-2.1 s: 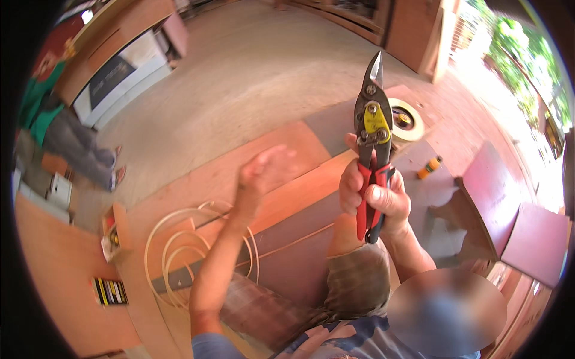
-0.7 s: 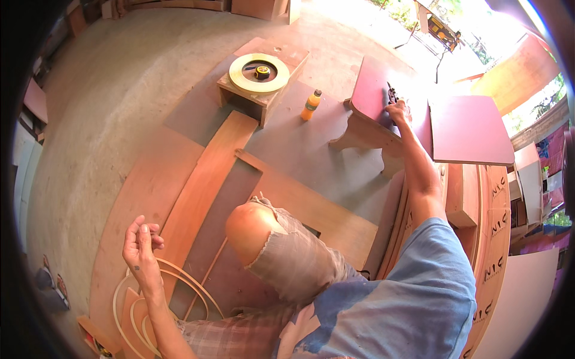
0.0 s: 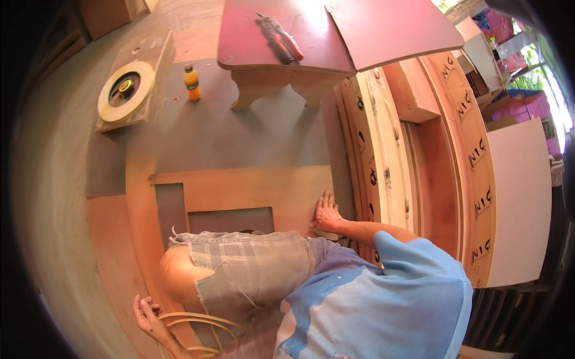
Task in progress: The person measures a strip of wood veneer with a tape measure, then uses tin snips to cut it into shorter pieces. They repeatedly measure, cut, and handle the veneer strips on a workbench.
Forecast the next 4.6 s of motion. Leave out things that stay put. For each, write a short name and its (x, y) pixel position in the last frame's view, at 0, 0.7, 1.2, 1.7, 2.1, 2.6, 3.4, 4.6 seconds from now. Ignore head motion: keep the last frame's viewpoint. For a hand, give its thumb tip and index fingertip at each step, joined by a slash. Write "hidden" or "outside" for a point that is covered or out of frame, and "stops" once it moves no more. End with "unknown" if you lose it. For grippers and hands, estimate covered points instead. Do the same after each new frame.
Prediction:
left hand: (140, 300)/(137, 293) (213, 312)/(209, 305) unknown
right hand: (310, 227)/(323, 197) (260, 211)/(258, 207) (262, 298)/(264, 287) unknown

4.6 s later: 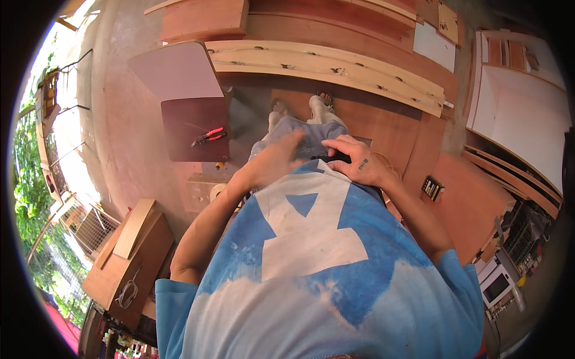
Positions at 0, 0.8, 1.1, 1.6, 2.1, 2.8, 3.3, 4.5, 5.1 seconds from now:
left hand: (303, 161)/(299, 134) (317, 210)/(321, 185) (318, 219)/(320, 207) (321, 222)/(318, 212) (320, 220)/(318, 211) (319, 213)/(315, 208) (294, 167)/(303, 159) (314, 140)/(319, 135) (312, 161)/(317, 149)
right hand: (332, 164)/(327, 143) (361, 210)/(347, 198) (345, 175)/(341, 146) (340, 161)/(340, 152) (347, 172)/(330, 168) (348, 178)/(323, 177) (306, 152)/(296, 146) (331, 151)/(327, 144) (333, 147)/(330, 140)

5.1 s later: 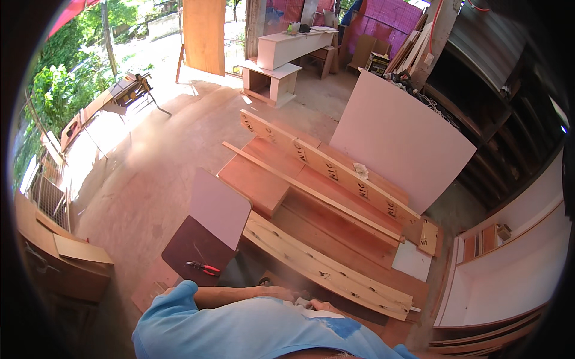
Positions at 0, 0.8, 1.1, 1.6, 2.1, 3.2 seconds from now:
left hand: (290, 312)/(295, 307) (285, 303)/(286, 300) (281, 298)/(282, 295) (285, 301)/(285, 301) (291, 304)/(290, 303) (347, 298)/(341, 296)
right hand: (306, 312)/(305, 308) (306, 311)/(305, 304) (308, 310)/(305, 304) (291, 308)/(290, 306) (301, 318)/(300, 317) (364, 318)/(358, 320)

